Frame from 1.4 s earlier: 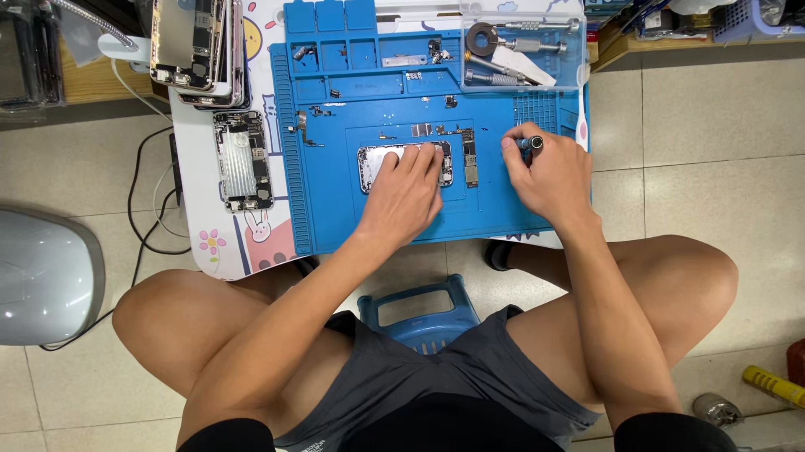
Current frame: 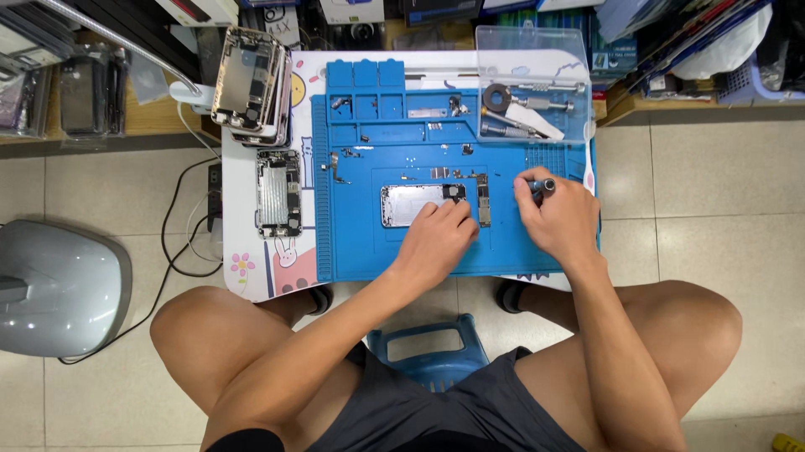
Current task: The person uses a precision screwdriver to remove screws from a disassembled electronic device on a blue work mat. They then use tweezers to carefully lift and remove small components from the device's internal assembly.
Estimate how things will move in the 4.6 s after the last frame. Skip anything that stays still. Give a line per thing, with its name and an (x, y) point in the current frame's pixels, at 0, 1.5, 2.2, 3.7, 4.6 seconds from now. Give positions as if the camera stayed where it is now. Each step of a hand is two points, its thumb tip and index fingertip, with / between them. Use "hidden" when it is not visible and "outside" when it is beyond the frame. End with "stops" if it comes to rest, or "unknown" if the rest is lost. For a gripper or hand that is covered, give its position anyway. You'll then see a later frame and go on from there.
blue precision screwdriver: (541, 187) (516, 195) (522, 188) (492, 189) (490, 189)
left hand: (473, 229)/(466, 233) (447, 188)/(461, 190) (439, 180)/(459, 180) (450, 233)/(443, 205) (435, 232)/(443, 206)
right hand: (521, 182)/(521, 185) (483, 187)/(487, 188) (495, 180)/(496, 183) (466, 187)/(468, 194) (467, 189)/(470, 196)

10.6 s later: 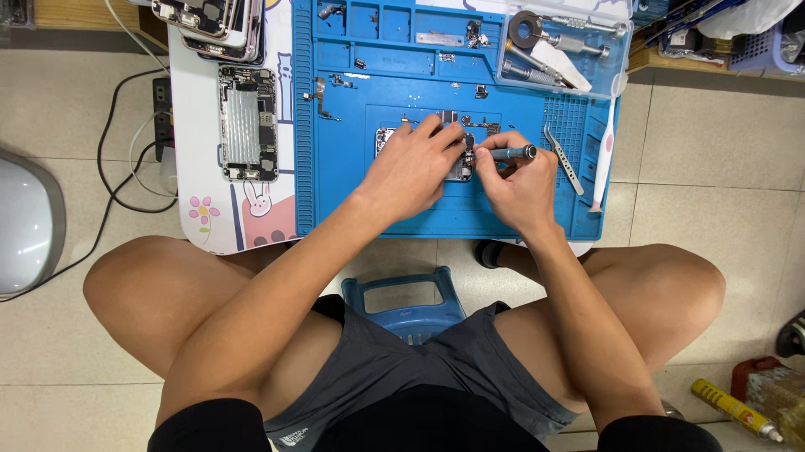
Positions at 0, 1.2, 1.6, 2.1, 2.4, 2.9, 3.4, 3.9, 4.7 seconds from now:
blue precision screwdriver: (508, 154) (506, 152) (504, 153) (501, 154) (497, 150) (490, 140) hidden hidden hidden
left hand: (433, 175)/(455, 151) (434, 203)/(452, 164) (434, 203)/(452, 163) (435, 204)/(458, 163) (434, 205)/(461, 165) (448, 208)/(464, 168) stops
right hand: (482, 151)/(483, 155) (483, 150)/(484, 155) (480, 150)/(481, 154) (475, 147)/(478, 151) (473, 146)/(476, 151) (473, 147)/(480, 117) (470, 139)/(473, 142) (477, 141)/(474, 141) (477, 140)/(482, 148)

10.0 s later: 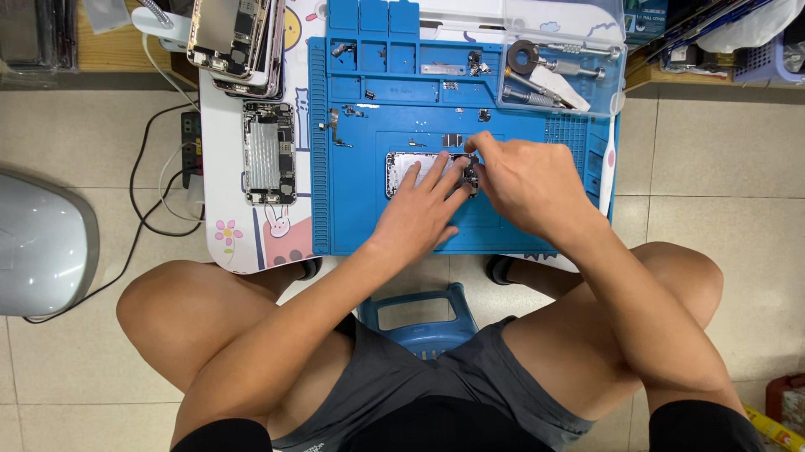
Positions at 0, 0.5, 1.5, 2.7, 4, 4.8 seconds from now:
blue precision screwdriver: (474, 161) (471, 165) hidden hidden (608, 187) (583, 175)
left hand: (457, 229)/(470, 187) (456, 228)/(469, 185) (459, 233)/(469, 186) (454, 225)/(454, 175) (456, 221)/(461, 170) (456, 222)/(469, 181)
right hand: (485, 161)/(482, 148) (479, 163)/(479, 159) (480, 167)/(488, 169) (487, 167)/(484, 155) (654, 162)/(606, 176) (578, 161)/(568, 171)

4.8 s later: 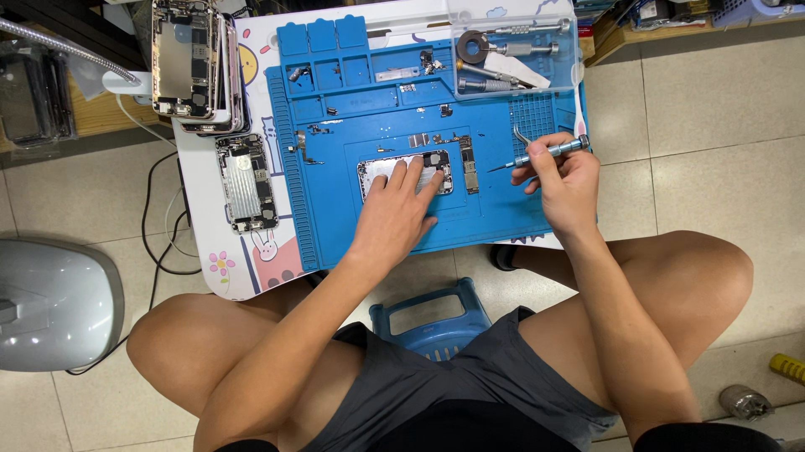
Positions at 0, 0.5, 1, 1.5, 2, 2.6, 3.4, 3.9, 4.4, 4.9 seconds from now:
blue precision screwdriver: (543, 153) (547, 153) (544, 151) (540, 150) (540, 152) (542, 149) (532, 146) (517, 142) (488, 155) (496, 154)
left hand: (432, 220)/(438, 178) (415, 205)/(420, 169) (418, 211)/(427, 175) (421, 214)/(428, 181) (421, 213)/(426, 180) (457, 205)/(457, 197) (458, 198)/(462, 195) (423, 163)/(432, 164) (411, 165)/(423, 162) (421, 163)/(430, 161)
right hand: (535, 141)/(529, 152) (539, 142)/(533, 151) (536, 138)/(531, 149) (530, 140)/(525, 150) (530, 141)/(526, 150) (532, 139)/(526, 150) (521, 137)/(516, 147) (499, 136)/(491, 137) (460, 157)/(465, 153) (466, 155)/(473, 151)

